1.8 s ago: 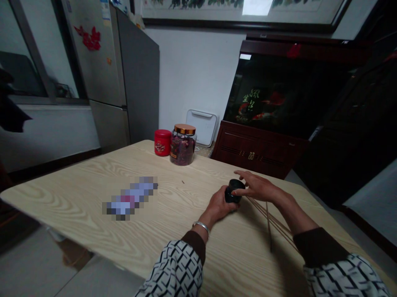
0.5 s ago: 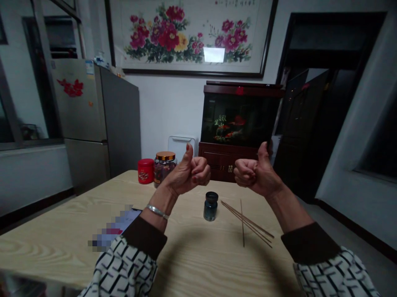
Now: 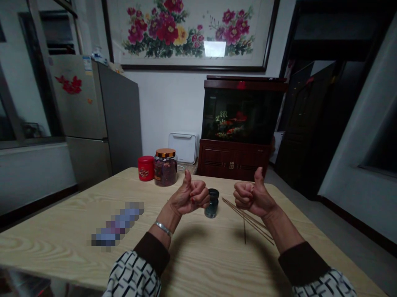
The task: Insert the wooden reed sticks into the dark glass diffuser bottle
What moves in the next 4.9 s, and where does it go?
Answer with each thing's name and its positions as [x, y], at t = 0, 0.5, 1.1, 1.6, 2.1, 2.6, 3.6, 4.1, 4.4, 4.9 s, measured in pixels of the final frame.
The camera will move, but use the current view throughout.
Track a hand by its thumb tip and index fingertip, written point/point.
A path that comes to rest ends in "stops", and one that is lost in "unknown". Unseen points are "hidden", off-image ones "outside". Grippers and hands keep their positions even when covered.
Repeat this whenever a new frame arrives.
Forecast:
dark round bottle cap: [213, 193] [211, 192] [210, 192] [212, 193] [212, 194] [216, 185] [218, 230] stops
wooden reed stick: [244, 225] [244, 225] [244, 225] [244, 225] [244, 225] [244, 225] [243, 217] [239, 170] [231, 172] [220, 177]
right hand: [257, 169]/[250, 196] [204, 191]/[216, 190] [206, 194]/[212, 188] [209, 198]/[211, 192] [209, 200]/[206, 187] [217, 193]/[214, 182] [244, 216]/[247, 221] [228, 179]/[227, 181] [222, 183]/[222, 185] [227, 191]/[225, 196]

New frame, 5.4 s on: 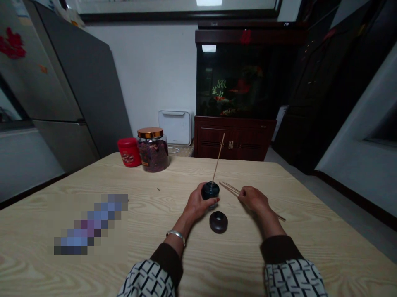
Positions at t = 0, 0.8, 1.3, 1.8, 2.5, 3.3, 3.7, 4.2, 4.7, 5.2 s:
wooden reed stick: [251, 200] [259, 159] [230, 156] [225, 160] stops
wooden reed stick: hidden hidden hidden hidden [245, 195] [249, 155] [236, 157] [226, 164] stops
wooden reed stick: hidden hidden hidden hidden hidden hidden hidden hidden [247, 201] [246, 177]
right hand: [241, 196]/[242, 198] [256, 160]/[258, 158] [225, 162]/[225, 160] [240, 185]/[240, 188] [248, 194]/[246, 195] [244, 158]/[249, 158] [230, 162]/[233, 161] [225, 175]/[226, 177] [250, 199]/[250, 202] [249, 184]/[247, 183]

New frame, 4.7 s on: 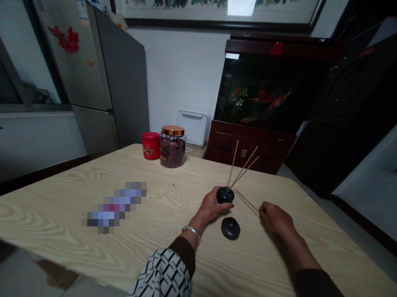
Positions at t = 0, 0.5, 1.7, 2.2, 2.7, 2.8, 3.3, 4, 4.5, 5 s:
wooden reed stick: [261, 213] [263, 188] [247, 169] [247, 169] [247, 169] [247, 169] hidden hidden hidden hidden
wooden reed stick: hidden hidden hidden [258, 215] [282, 188] [279, 176] [255, 165] hidden hidden hidden
wooden reed stick: hidden hidden hidden hidden [262, 220] [262, 220] [262, 220] [255, 213] [261, 193] [265, 163]
right hand: [264, 212]/[263, 215] [266, 196]/[264, 195] [242, 187]/[240, 188] [263, 215]/[262, 218] [281, 187]/[284, 183] [277, 180]/[279, 177] [246, 174]/[249, 172] [263, 215]/[261, 219] [261, 194]/[262, 191] [255, 171]/[256, 169]

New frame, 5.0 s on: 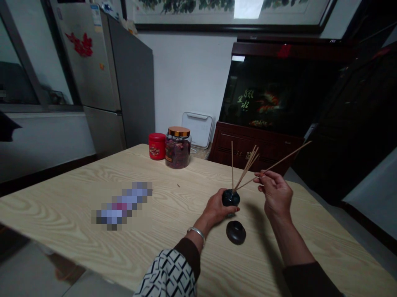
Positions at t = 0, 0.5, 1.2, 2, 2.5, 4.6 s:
dark glass diffuser bottle: [231, 200] [231, 200] [231, 201] [231, 183] [251, 197] [227, 201]
wooden reed stick: [273, 166] [238, 169] hidden hidden hidden hidden
left hand: [239, 210]/[231, 193] [238, 210]/[231, 193] [238, 210]/[232, 193] [226, 202]/[224, 188] [249, 182]/[239, 138] [235, 212]/[231, 192]
right hand: [262, 174]/[263, 172] [237, 188]/[237, 189] [236, 206]/[238, 196] [232, 189]/[237, 183] [325, 183]/[309, 139] [228, 188]/[225, 189]

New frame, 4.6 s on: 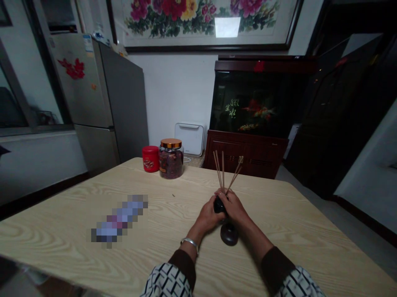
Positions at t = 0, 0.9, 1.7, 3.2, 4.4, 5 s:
dark glass diffuser bottle: [220, 205] [222, 207] [223, 208] [222, 207] [220, 209] [227, 219]
dark round bottle cap: [229, 234] [229, 234] [229, 188] [226, 196] stops
left hand: [227, 215]/[223, 196] [229, 216]/[223, 199] [230, 218]/[224, 200] [229, 219]/[225, 201] [227, 224]/[217, 196] [191, 123]/[212, 167]
right hand: [219, 192]/[217, 193] [249, 227]/[249, 221] [228, 189]/[234, 183] [227, 181]/[233, 177] [232, 202]/[234, 192] [322, 123]/[299, 174]

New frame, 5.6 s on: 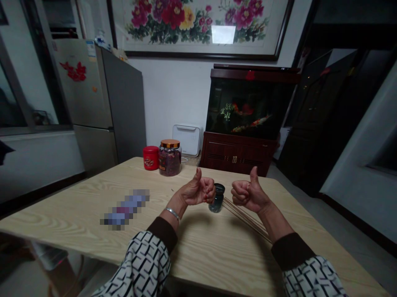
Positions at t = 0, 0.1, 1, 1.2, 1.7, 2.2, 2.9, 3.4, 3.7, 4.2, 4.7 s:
dark round bottle cap: [219, 188] [219, 188] [217, 187] [216, 187] [218, 188] [217, 188] [233, 216] [222, 218] stops
wooden reed stick: hidden hidden hidden hidden hidden hidden hidden hidden [244, 214] [247, 202] [241, 167]
left hand: [199, 165]/[207, 191] [198, 166]/[206, 191] [222, 204]/[219, 194] stops
right hand: [254, 167]/[247, 193] [252, 169]/[246, 194] [210, 188]/[219, 186] [212, 190]/[218, 188] [215, 193]/[212, 184] [214, 198]/[208, 181] [229, 216]/[234, 208] [243, 210]/[243, 209] [248, 213]/[247, 216] [249, 203]/[248, 204] [238, 169]/[240, 169]

